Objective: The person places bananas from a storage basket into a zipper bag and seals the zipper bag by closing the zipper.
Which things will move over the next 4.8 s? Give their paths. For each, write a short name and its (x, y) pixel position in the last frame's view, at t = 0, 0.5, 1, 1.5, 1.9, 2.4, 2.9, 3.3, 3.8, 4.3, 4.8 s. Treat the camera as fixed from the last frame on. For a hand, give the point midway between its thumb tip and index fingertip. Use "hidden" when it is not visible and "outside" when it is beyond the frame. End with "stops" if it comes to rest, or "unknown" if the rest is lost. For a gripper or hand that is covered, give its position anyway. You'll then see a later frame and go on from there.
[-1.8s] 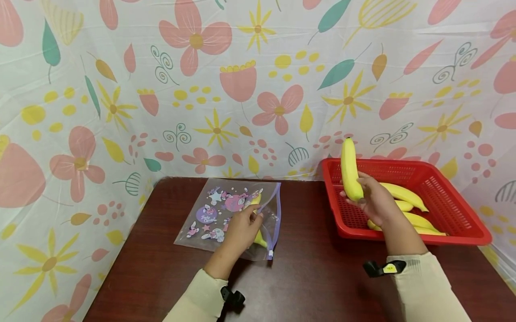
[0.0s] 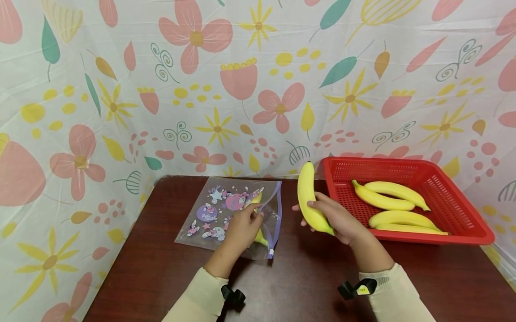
yellow banana: (307, 202) (302, 208) (294, 215) (287, 224) (283, 226) (276, 228) (272, 223) (271, 221) (269, 219) (268, 218) (266, 216)
right hand: (313, 199) (308, 206) (302, 213) (296, 221) (292, 225) (288, 225) (285, 223) (284, 221) (282, 219) (281, 219) (279, 222)

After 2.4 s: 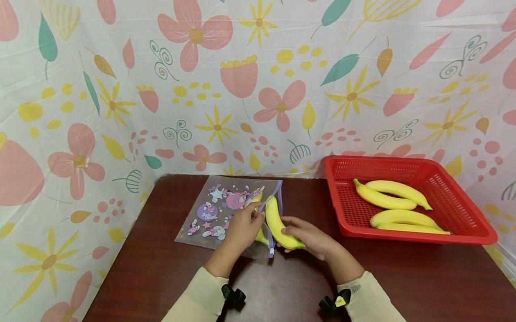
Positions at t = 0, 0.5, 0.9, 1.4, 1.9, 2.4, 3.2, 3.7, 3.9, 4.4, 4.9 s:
yellow banana: (277, 227) (272, 223) (271, 221) (270, 218) (269, 217) (267, 215) (261, 213) (257, 212) (257, 212) (254, 210) (254, 210)
right hand: (288, 225) (286, 222) (284, 220) (283, 218) (282, 219) (280, 222) (278, 224) (277, 229) stops

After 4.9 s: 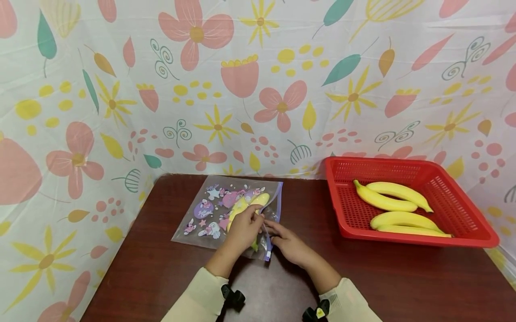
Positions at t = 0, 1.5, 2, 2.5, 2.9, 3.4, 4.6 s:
right hand: (275, 229) (282, 227) (295, 219) (315, 210) (329, 207) (346, 204) (382, 206)

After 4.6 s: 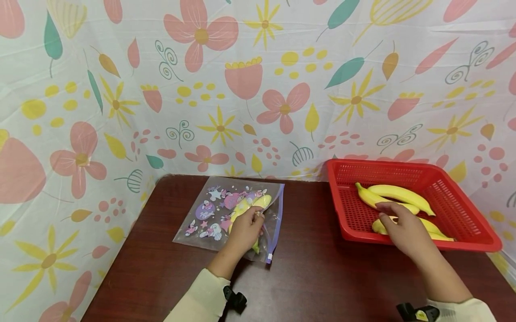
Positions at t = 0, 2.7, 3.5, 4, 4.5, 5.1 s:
yellow banana: (418, 234) hidden (403, 231) (393, 227) (389, 217) (392, 209)

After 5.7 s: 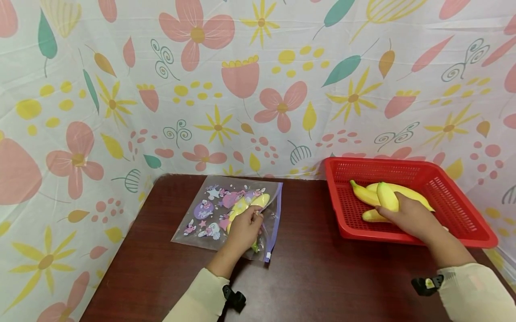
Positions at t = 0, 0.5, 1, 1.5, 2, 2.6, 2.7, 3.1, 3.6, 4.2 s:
yellow banana: (391, 204) (388, 201) (382, 197) (376, 195) (371, 195) (362, 197) (360, 198) (351, 202) (338, 207) (329, 215)
right hand: (390, 206) (387, 203) (381, 199) (375, 197) (370, 198) (364, 203) (362, 204) (353, 206) (339, 213) (328, 217)

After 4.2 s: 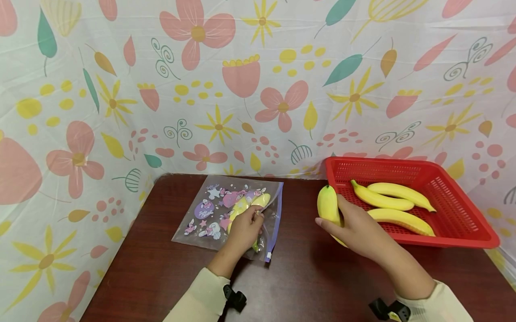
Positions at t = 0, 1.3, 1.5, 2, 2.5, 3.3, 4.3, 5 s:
yellow banana: (330, 215) (308, 226) (306, 227) (300, 230) (292, 235) (282, 238) (274, 231) (272, 228)
right hand: (329, 217) (309, 215) (307, 213) (302, 213) (298, 218) (288, 222) (283, 216) (280, 218)

